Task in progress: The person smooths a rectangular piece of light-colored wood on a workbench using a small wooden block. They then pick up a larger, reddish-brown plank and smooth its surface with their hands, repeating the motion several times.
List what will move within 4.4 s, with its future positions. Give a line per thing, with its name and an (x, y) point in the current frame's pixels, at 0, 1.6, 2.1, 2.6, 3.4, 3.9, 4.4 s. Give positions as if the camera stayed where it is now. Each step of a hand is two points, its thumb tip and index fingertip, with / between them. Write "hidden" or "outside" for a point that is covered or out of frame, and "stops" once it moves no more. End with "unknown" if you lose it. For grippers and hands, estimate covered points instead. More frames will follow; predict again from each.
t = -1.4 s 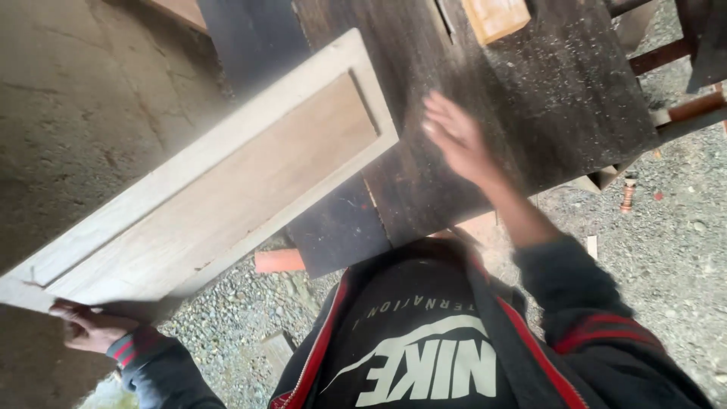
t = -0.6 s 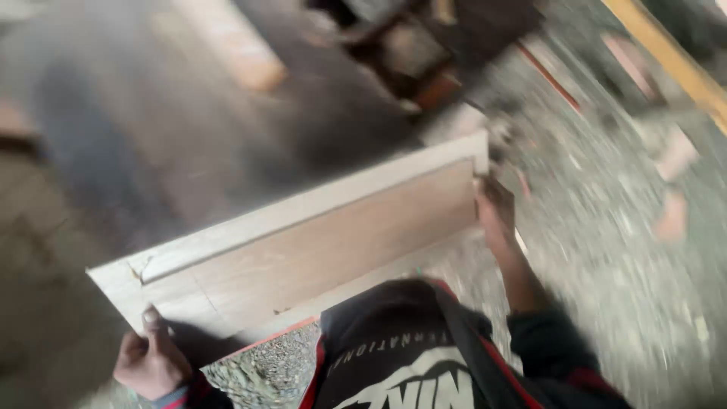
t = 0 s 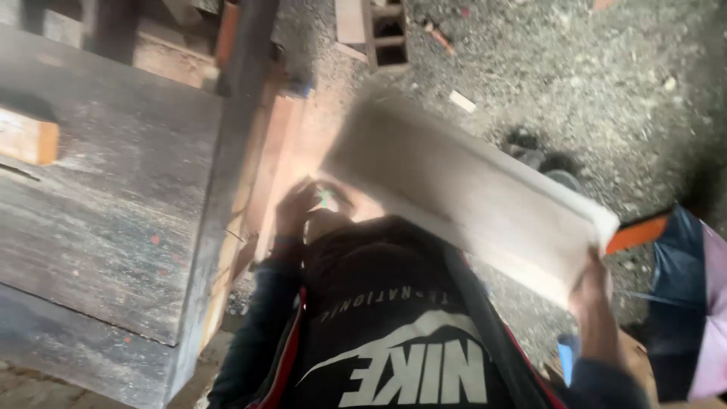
light-colored rectangular wooden panel: (466, 199) outside hidden hidden hidden hidden hidden
reddish-brown plank with one curved end: hidden outside outside outside outside (173, 137) (182, 290)
right hand: (591, 238)/(571, 240) outside outside outside unknown

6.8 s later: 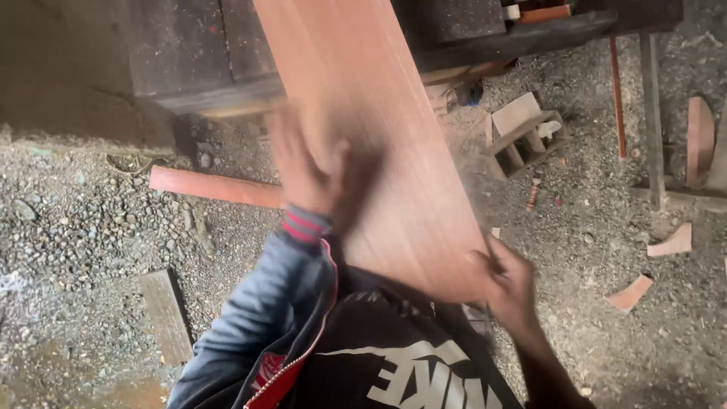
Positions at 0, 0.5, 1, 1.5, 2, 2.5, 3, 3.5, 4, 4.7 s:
reddish-brown plank with one curved end: (366, 114) (338, 71) (326, 14) outside outside outside outside outside outside outside
left hand: (346, 149)/(301, 114) (306, 66)/(269, 49) (296, 30)/(260, 16) (292, 5)/outside outside outside outside outside outside outside
right hand: (469, 258)/(466, 237) (421, 203)/(424, 195) (408, 173)/(407, 166) (398, 125)/(399, 121) (401, 115)/(398, 110) (398, 94)/(393, 93) (389, 72)/(387, 74) outside/(406, 4) outside outside

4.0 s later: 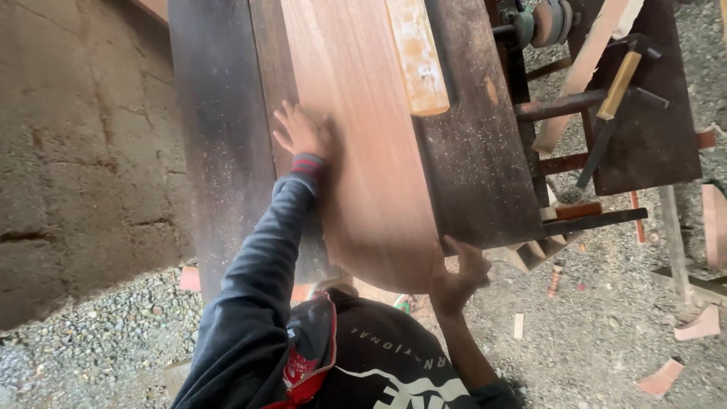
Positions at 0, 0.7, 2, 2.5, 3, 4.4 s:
reddish-brown plank with one curved end: (361, 119) (352, 79) (338, 36) (356, 50) (346, 19) outside
left hand: (326, 117)/(297, 104) (319, 81)/(291, 65) (332, 85)/(292, 50) (335, 100)/(306, 68) (330, 73)/(303, 42) outside
right hand: (429, 242)/(444, 239) (419, 192)/(424, 191) (401, 130)/(406, 126) (317, 164)/(329, 134) (314, 133)/(321, 106) (295, 48)/(302, 20)

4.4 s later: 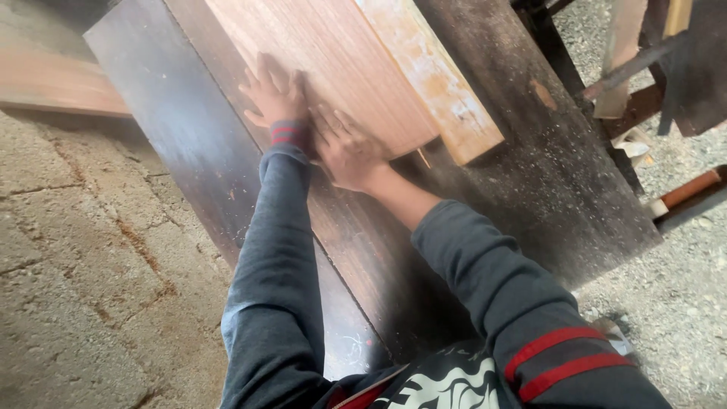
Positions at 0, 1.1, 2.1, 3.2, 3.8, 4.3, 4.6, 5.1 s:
reddish-brown plank with one curved end: (318, 48) (302, 19) outside (283, 275) (388, 361) outside outside outside
left hand: (298, 74)/(261, 54) (262, 20)/(225, 1) outside (326, 370)/(290, 359) outside outside outside outside
right hand: (313, 159)/(308, 125) (285, 104)/(269, 65) (219, 55)/(190, 29) (407, 351)/(414, 316) outside/(514, 390) outside outside/(455, 393) (386, 370)/(400, 364)

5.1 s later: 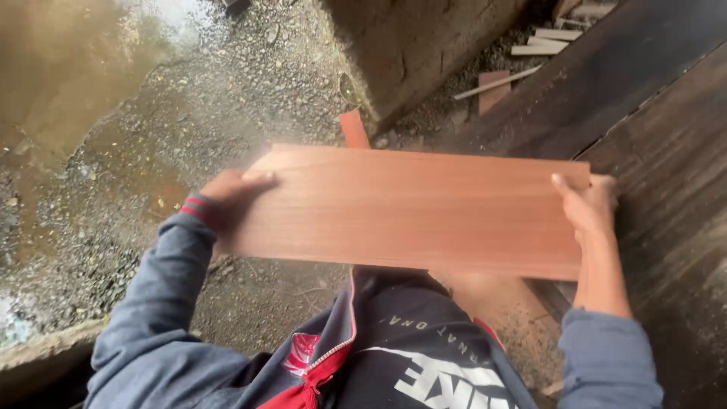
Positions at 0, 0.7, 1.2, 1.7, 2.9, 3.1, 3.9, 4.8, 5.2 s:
reddish-brown plank with one curved end: (409, 210) (551, 357) (582, 310) (618, 340) (632, 287) (635, 280) (674, 260) (703, 231) (705, 226)
left hand: (279, 178)/(277, 177) (682, 266)/(681, 232) (590, 293)/(567, 230) outside (599, 251)/(604, 203) (605, 245)/(608, 198) (638, 223)/(640, 173) (662, 195)/(665, 148) (656, 193)/(664, 146)
right hand: (557, 177)/(562, 191) outside outside outside outside outside (592, 399)/(615, 389) (629, 368)/(645, 363) (531, 317)/(559, 298)

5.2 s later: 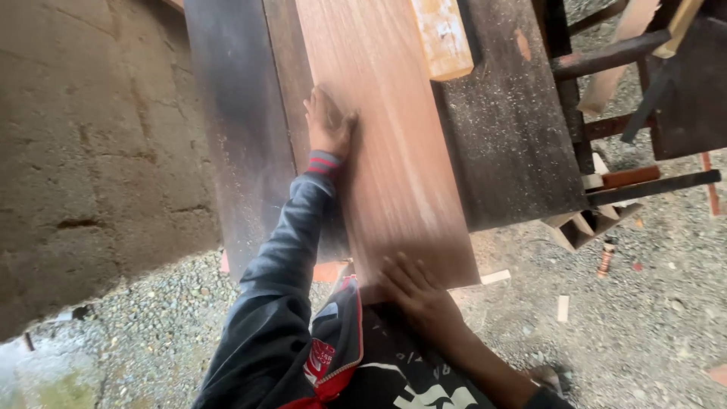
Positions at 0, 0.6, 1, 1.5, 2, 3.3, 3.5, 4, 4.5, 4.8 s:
reddish-brown plank with one curved end: (384, 111) (371, 80) (368, 55) (362, 32) (348, 1) outside outside outside outside outside
left hand: (355, 113)/(317, 88) (351, 91)/(310, 62) (347, 71)/(307, 42) (338, 42)/(298, 10) (344, 109)/(300, 79) (334, 54)/(306, 42) (332, 40)/(303, 29) (322, 6)/outside outside outside
right hand: (389, 306)/(382, 275) (373, 271)/(369, 243) (368, 244)/(362, 217) (366, 213)/(356, 180) (357, 176)/(345, 141) (338, 91)/(337, 82) (334, 76)/(334, 70) (327, 31)/(325, 33) outside outside

